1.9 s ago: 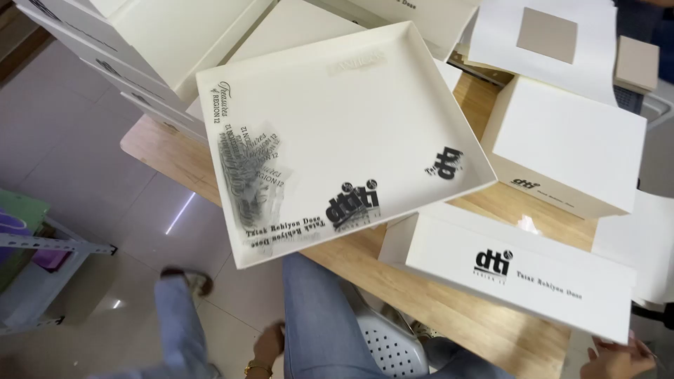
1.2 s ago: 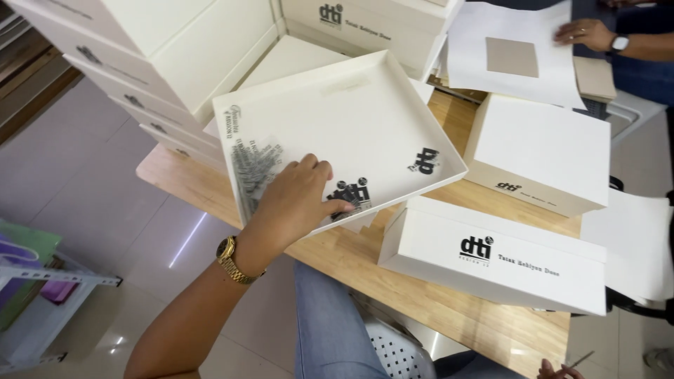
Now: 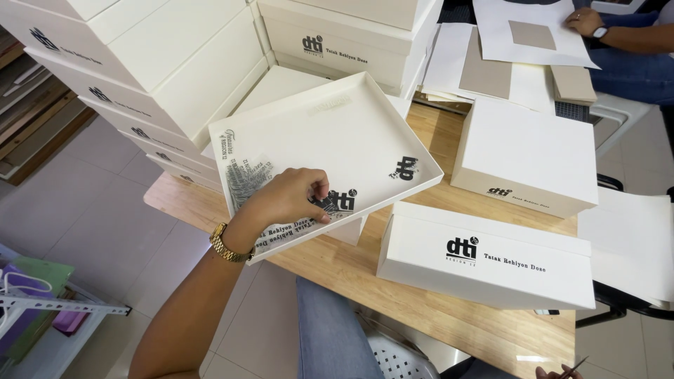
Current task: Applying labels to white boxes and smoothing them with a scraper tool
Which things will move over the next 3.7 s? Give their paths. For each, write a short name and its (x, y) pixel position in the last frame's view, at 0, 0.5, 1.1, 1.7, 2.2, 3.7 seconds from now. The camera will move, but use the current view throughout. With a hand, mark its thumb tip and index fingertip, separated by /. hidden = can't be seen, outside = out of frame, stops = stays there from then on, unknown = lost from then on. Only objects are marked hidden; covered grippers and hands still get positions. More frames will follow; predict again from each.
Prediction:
red-handled scissors: (566, 365) (561, 358) outside outside (492, 370) (494, 374)
clear dti logo label: (321, 201) (330, 180) (495, 305) (507, 309) (499, 297) (489, 311)
left hand: (327, 223)/(321, 202) (337, 189)/(332, 164) (493, 320)/(492, 263) (498, 323)/(506, 283) (489, 312)/(496, 269) (487, 330)/(492, 275)

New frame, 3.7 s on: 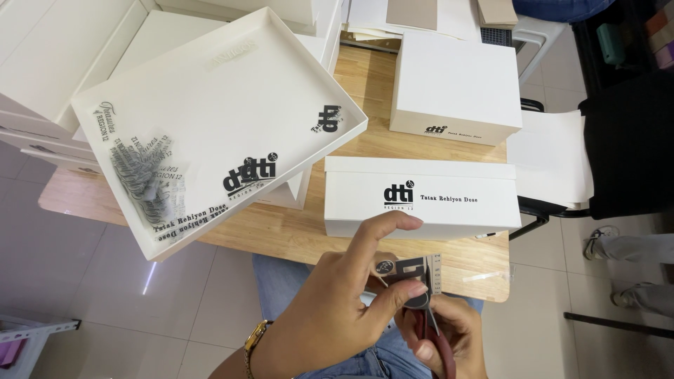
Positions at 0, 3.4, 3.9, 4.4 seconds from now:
red-handled scissors: (431, 324) hidden (414, 272) (419, 279)
left hand: (417, 286)/(417, 227) (308, 131)/(304, 127) (365, 285)/(377, 259) (396, 295)/(395, 255)

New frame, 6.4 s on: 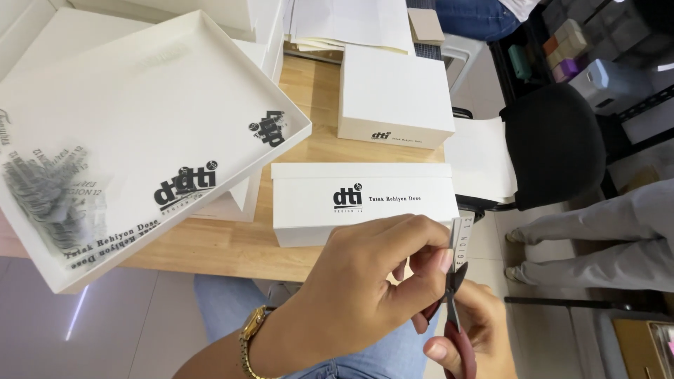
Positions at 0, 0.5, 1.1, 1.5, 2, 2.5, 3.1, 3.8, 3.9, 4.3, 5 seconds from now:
red-handled scissors: (453, 316) (449, 302) (457, 310) (460, 310) (464, 316) (461, 311) (455, 304) (452, 299) (449, 304) (457, 304) (446, 292)
clear dti logo label: (460, 242) (458, 227) (469, 237) (473, 239) (475, 245) (466, 242) (463, 247) (459, 246) (460, 249) (456, 264) (449, 246)
left hand: (444, 254)/(437, 269) (440, 241)/(436, 253) (452, 252)/(447, 260) (456, 254)/(449, 266) (463, 259)/(449, 278) (456, 258)/(445, 278) (452, 266)/(444, 279) (446, 254)/(435, 269) (447, 255)/(436, 272) (453, 261)/(442, 282) (443, 254)/(433, 270)
right hand: (430, 342)/(420, 327) (427, 327)/(414, 310) (434, 336)/(430, 322) (436, 336)/(435, 324) (450, 350)/(424, 325) (457, 348)/(426, 329) (437, 331)/(434, 322) (431, 330)/(432, 324) (438, 336)/(429, 321) (443, 330)/(429, 314) (424, 311)/(431, 313)

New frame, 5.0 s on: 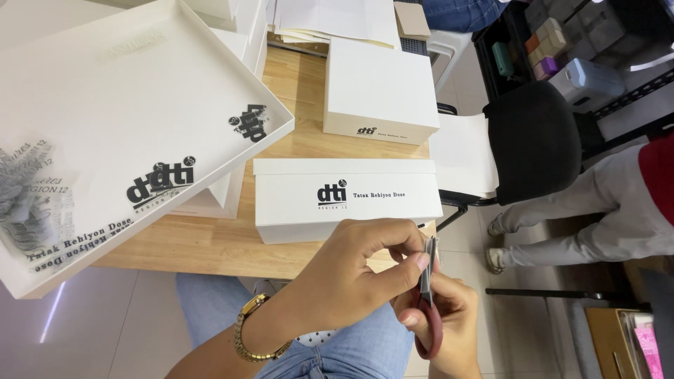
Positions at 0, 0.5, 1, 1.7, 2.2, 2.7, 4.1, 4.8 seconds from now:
red-handled scissors: (427, 296) (389, 297) (426, 285) (421, 294) (423, 290) (434, 285) hidden hidden
clear dti logo label: (429, 251) (383, 244) (159, 146) (198, 131) (219, 123) (242, 179) hidden (357, 309)
left hand: (423, 259)/(413, 275) (376, 228)/(374, 244) (160, 153)/(165, 166) (248, 120)/(238, 138) (211, 113)/(215, 127) (232, 165)/(232, 183) (238, 283)/(251, 276) (355, 315)/(339, 307)
right hand: (405, 316)/(412, 316) (391, 329)/(349, 300) (424, 288)/(403, 285) (420, 298)/(398, 294) (413, 295)/(400, 282) (428, 289)/(424, 269) (481, 209)/(484, 202) (367, 309)/(366, 307)

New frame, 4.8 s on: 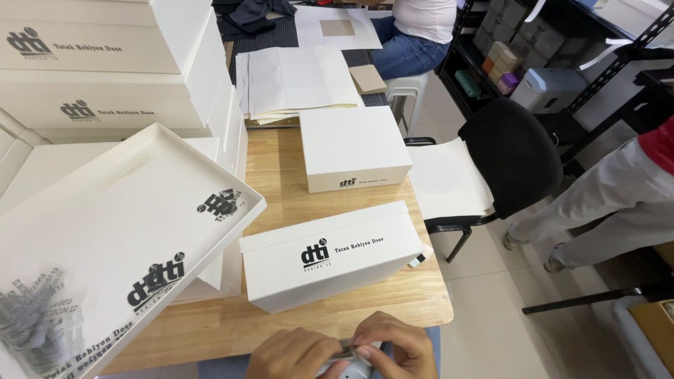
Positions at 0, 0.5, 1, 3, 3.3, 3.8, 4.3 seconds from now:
clear dti logo label: (349, 350) (430, 324) (453, 331) (430, 314) (395, 262) (395, 232) (416, 273)
long white dti box: (332, 255) (332, 255) (332, 255) (332, 255) (332, 237) (330, 247) (338, 270)
right hand: (356, 347)/(356, 345) (446, 317)/(442, 319) (469, 325)/(466, 322) (442, 308)/(438, 309) (412, 256)/(406, 259) (410, 228)/(402, 232) (429, 265)/(427, 268)

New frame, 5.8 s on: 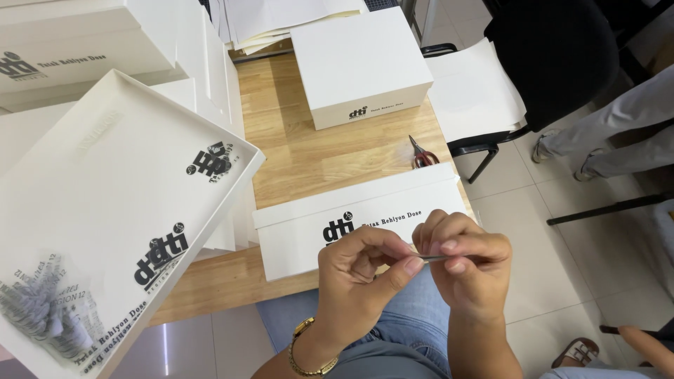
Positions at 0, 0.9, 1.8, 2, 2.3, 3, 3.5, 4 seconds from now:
clear dti logo label: (434, 257) (403, 287) (393, 315) (392, 320) (394, 321) (403, 313) (408, 301) (407, 291)
left hand: (418, 263)/(408, 253) (407, 313)/(406, 287) (389, 333)/(390, 319) (388, 332)/(390, 318) (391, 331)/(391, 318) (401, 320)/(391, 303) (400, 308)/(399, 299) (399, 297)/(399, 291)
right hand: (453, 262)/(446, 252) (395, 301)/(396, 283) (392, 323)/(381, 305) (389, 324)/(381, 307) (391, 326)/(383, 307) (394, 315)/(391, 292) (404, 299)/(399, 275) (397, 313)/(413, 287)

